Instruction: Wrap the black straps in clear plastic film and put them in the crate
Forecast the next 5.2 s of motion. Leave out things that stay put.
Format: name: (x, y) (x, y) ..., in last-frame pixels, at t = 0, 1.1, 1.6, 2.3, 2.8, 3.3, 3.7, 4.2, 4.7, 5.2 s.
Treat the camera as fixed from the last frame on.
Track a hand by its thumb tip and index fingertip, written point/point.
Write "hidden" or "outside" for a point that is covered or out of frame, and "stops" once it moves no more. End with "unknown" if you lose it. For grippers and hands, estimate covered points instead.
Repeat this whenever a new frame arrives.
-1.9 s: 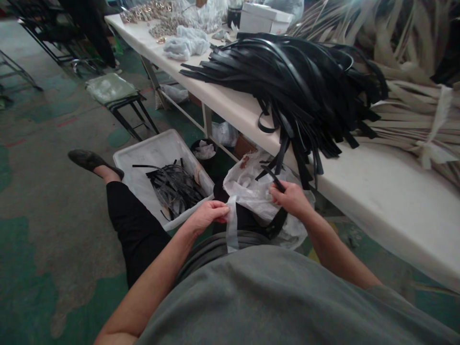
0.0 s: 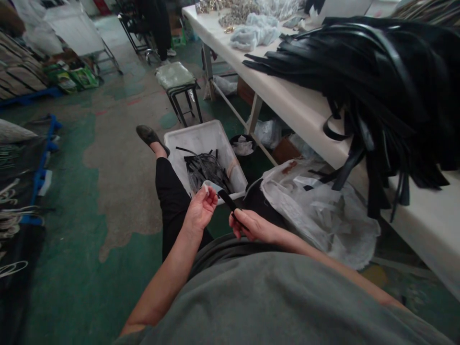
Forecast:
bunch of black straps: (232, 205) (229, 206) (229, 205) (255, 217) (245, 204) (238, 193) (236, 194) (241, 196) (238, 191) (258, 190)
black strap: (224, 196) (222, 197) (222, 195) (232, 204) (229, 197) (227, 190) (225, 193) (226, 190) (226, 194) (230, 196)
left hand: (207, 186)/(206, 187) (209, 184)/(208, 188) (213, 185)/(211, 188) (212, 187)/(210, 192) (222, 191)/(218, 195) (226, 190)/(222, 193) (222, 188)/(218, 191) (230, 192)/(226, 194) (226, 191)/(221, 193) (221, 192)/(215, 196)
right hand: (233, 207)/(231, 225) (227, 210)/(229, 225) (225, 207)/(228, 224) (246, 217)/(248, 226) (242, 207)/(235, 195) (242, 199)/(233, 185) (240, 201)/(231, 187) (239, 199)/(234, 186) (238, 197)/(233, 184) (247, 191)/(238, 185)

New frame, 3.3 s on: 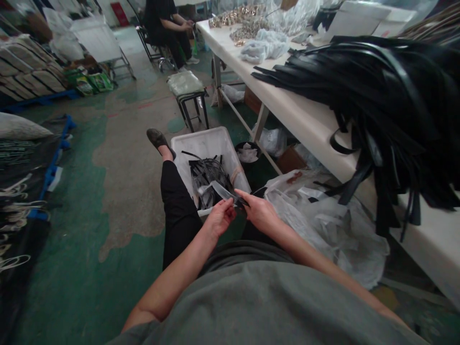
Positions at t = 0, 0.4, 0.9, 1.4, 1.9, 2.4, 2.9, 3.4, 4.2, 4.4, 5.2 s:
bunch of black straps: (243, 202) (241, 203) (246, 205) (242, 200) (264, 201) (251, 216) (274, 243) (271, 189) (314, 220) (317, 224) (288, 240)
black strap: (231, 198) (230, 201) (230, 199) (230, 202) (234, 205) (233, 205) (222, 212) (234, 254) (241, 212) (204, 185) hidden
clear plastic sleeve: (219, 190) (217, 194) (217, 192) (220, 197) (219, 199) (231, 201) (222, 212) (234, 254) (236, 217) (204, 185) hidden
left hand: (231, 198)/(227, 201) (226, 196)/(223, 199) (235, 200)/(231, 202) (231, 199)/(226, 201) (225, 200)/(219, 203) (234, 209)/(239, 201) (191, 152)/(194, 146) (238, 216)/(244, 215) (240, 215)/(241, 217) (214, 156)/(215, 158) (247, 211)/(247, 209)
right hand: (246, 209)/(238, 194) (244, 210)/(236, 196) (243, 208)/(239, 195) (242, 206)/(237, 192) (252, 201)/(243, 194) (245, 217)/(237, 218) (263, 246)/(261, 249) (254, 193)/(245, 190) (298, 216)/(284, 208) (299, 217)/(286, 206) (276, 236)/(264, 233)

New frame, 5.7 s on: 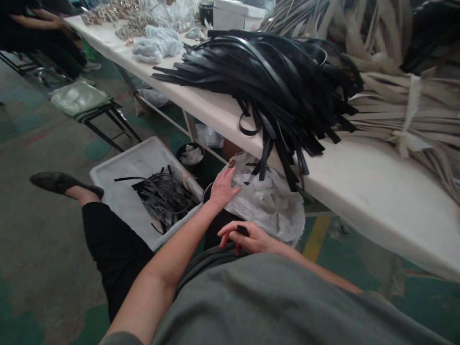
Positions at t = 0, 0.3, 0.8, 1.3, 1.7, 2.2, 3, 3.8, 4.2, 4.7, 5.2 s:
bunch of black straps: (242, 231) (242, 229) (212, 200) (164, 229) (167, 205) (167, 198) (179, 227) (185, 227) (180, 235) (179, 225) (168, 217)
clear plastic sleeve: hidden (233, 179) (179, 212) (143, 219) (163, 230) (167, 224) (164, 230) (144, 231) (147, 231) (154, 230) (136, 217)
black strap: hidden hidden hidden hidden hidden hidden hidden (172, 232) (169, 241) (171, 233) (159, 224)
left hand: (240, 187)/(236, 171) (223, 181)/(227, 182) (158, 214)/(167, 208) (123, 184)/(134, 176) (141, 218)/(147, 220) (176, 237)/(180, 232) (170, 232)/(175, 230) (146, 226)/(148, 229) (144, 226)/(150, 227) (161, 226)/(163, 227) (160, 224)/(165, 223)
right hand: (229, 233)/(219, 235) (228, 231)/(219, 234) (192, 206)/(188, 201) (150, 255)/(159, 250) (152, 219)/(167, 223) (155, 210)/(161, 212) (168, 213)/(173, 239) (179, 242)/(185, 240) (174, 246)/(184, 247) (173, 237)/(178, 236) (175, 234)/(165, 221)

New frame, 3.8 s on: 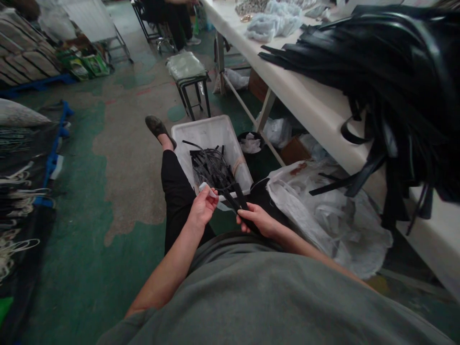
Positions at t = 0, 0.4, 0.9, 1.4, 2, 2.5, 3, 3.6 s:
bunch of black straps: (243, 202) (239, 206) (238, 198) (236, 186) (240, 193) (240, 178) (245, 187) (253, 188)
clear plastic sleeve: (207, 189) (209, 190) (216, 191) (212, 174) (209, 178) (213, 173) (210, 175) (219, 182)
black strap: (230, 200) (226, 206) (228, 201) (226, 188) (227, 193) (233, 186) (230, 188) (236, 197)
left hand: (209, 186)/(210, 189) (208, 185)/(212, 187) (223, 191)/(222, 193) (229, 188)/(229, 190) (229, 186)/(226, 190) (226, 175)/(222, 179) (220, 176)/(218, 179) (222, 181)/(222, 183)
right hand: (236, 211)/(237, 213) (233, 212)/(237, 218) (230, 205)/(232, 206) (238, 203)/(232, 189) (240, 201)/(231, 185) (240, 192)/(234, 177) (240, 195)/(234, 179) (246, 193)/(237, 183)

